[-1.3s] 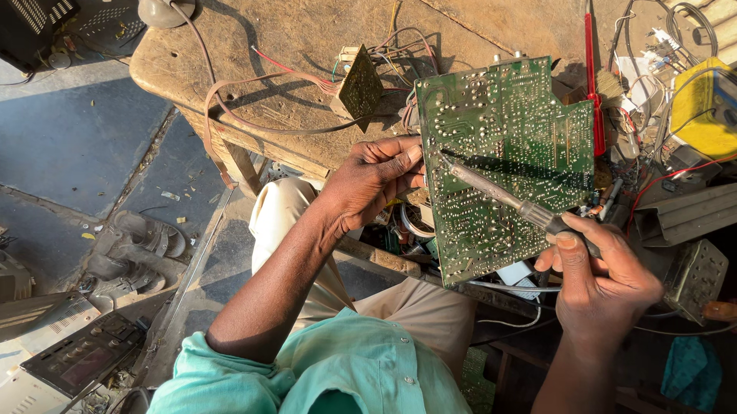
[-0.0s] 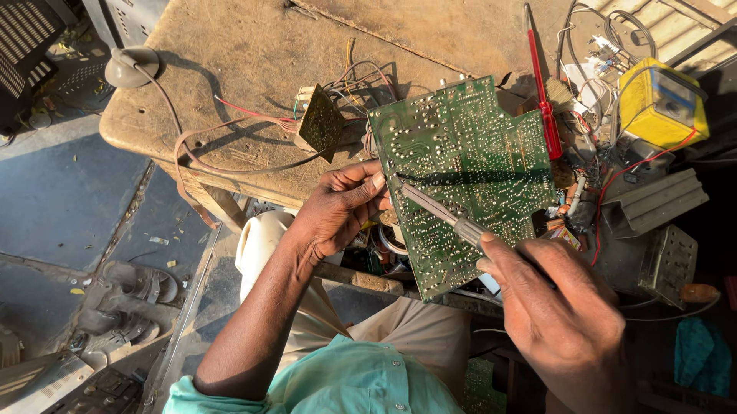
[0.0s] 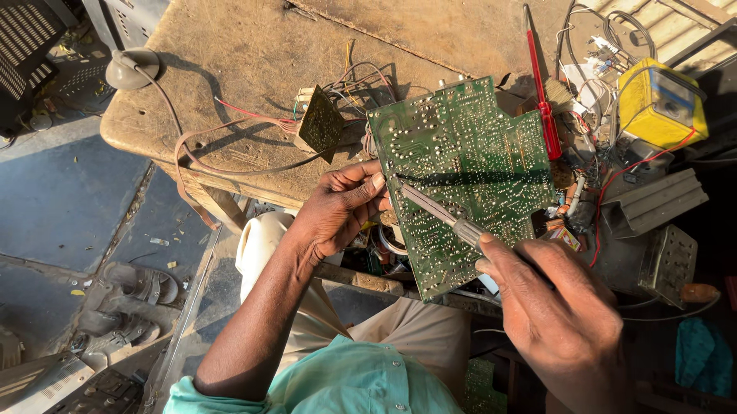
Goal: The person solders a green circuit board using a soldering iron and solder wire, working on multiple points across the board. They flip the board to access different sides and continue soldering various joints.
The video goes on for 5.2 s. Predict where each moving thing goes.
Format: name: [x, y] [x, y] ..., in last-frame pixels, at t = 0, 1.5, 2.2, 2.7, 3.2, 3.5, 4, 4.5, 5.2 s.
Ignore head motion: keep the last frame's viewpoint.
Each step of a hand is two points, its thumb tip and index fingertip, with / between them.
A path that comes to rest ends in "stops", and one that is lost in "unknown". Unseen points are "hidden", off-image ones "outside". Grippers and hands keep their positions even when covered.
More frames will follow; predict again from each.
large green circuit board: [461, 182] [466, 171] [466, 171] [466, 171] [465, 175] [472, 171] [487, 126] [514, 69] [504, 64]
soldering iron: [466, 229] [613, 239] [621, 253] stops
small orange capacitor: hidden [466, 275] [492, 281] [613, 196] hidden hidden hidden hidden hidden
left hand: [378, 178]/[396, 167] [459, 286]/[464, 262] [483, 294]/[488, 272] [415, 247]/[410, 228] [386, 151]/[372, 114] [388, 124]/[386, 97] [395, 117]/[380, 85] [410, 108]/[380, 59] [405, 103]/[387, 58]
right hand: [490, 261]/[490, 235] [613, 270]/[623, 261] [505, 289]/[508, 282] [590, 215]/[600, 207] [490, 265]/[498, 256] [517, 249]/[513, 242] [599, 172]/[592, 159] [657, 52]/[655, 50] [646, 54]/[641, 48]

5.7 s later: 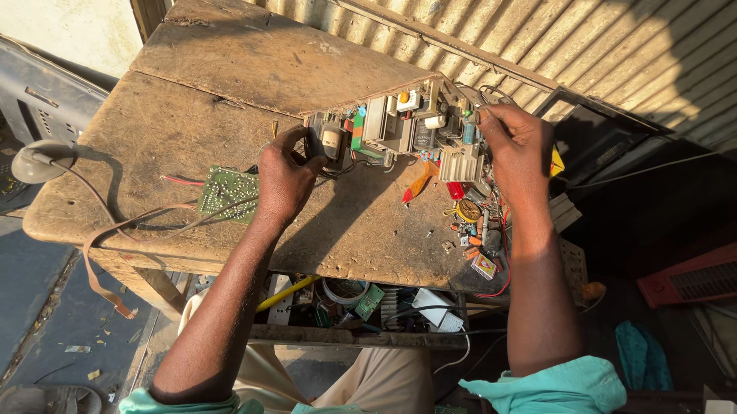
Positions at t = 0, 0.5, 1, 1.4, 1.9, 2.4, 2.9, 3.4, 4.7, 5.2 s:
large green circuit board: [397, 129] [377, 162] [382, 206] [380, 225] stops
soldering iron: [522, 259] [522, 259] [522, 259] [522, 259] [522, 259] [522, 259] [529, 263] [557, 290] [466, 288] [469, 283]
left hand: [320, 162]/[304, 130] [327, 182]/[314, 154] [357, 266]/[329, 216] [331, 305]/[331, 284] [307, 285]/[349, 275] [304, 276]/[349, 266] [305, 281]/[351, 272] [308, 291]/[352, 269] [310, 291]/[341, 279] [311, 294]/[349, 276]
right hand: [480, 115]/[475, 110] [436, 174]/[436, 163] [412, 269]/[411, 257] [386, 296]/[390, 289] [381, 301]/[388, 293] [420, 295]/[433, 282] [529, 301]/[538, 299] [577, 318]/[574, 321] [491, 288]/[492, 291] [487, 280]/[489, 278]

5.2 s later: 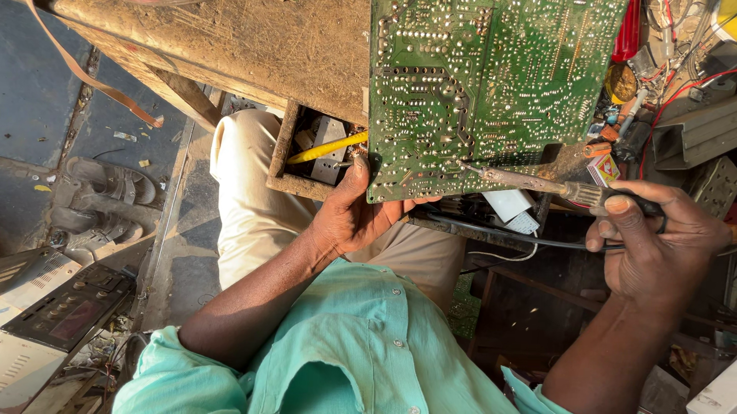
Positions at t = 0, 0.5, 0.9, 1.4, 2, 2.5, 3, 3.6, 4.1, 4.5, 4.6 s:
right hand: [611, 195]/[615, 193] [619, 192]/[621, 190] [613, 195]/[616, 192] [614, 196]/[620, 193] [615, 193]/[620, 188] [615, 195]/[624, 191] [618, 196]/[628, 192] [619, 200]/[631, 192] [615, 201]/[626, 189] stops

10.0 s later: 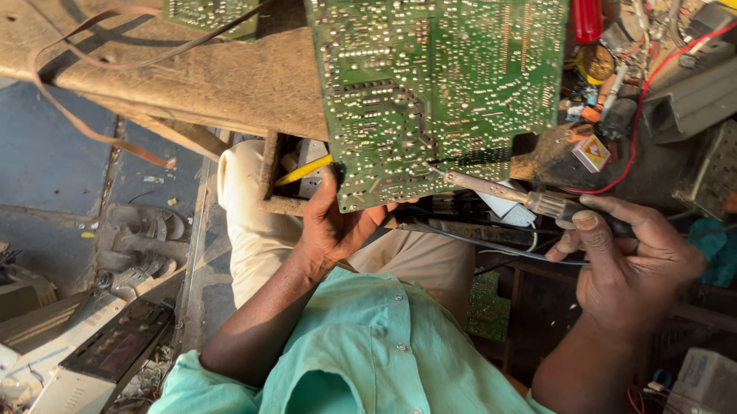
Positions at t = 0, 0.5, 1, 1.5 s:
large green circuit board: [438, 90] [412, 64] [436, 75] [446, 77]
soldering iron: [544, 204] [723, 212] [662, 164] [659, 166]
left hand: [321, 169]/[379, 149] [317, 163]/[377, 146] [314, 169]/[383, 151] [263, 194]/[281, 164]
right hand: [592, 207]/[591, 203] [736, 246]/outside [648, 199]/[667, 187] [663, 199]/[708, 193]

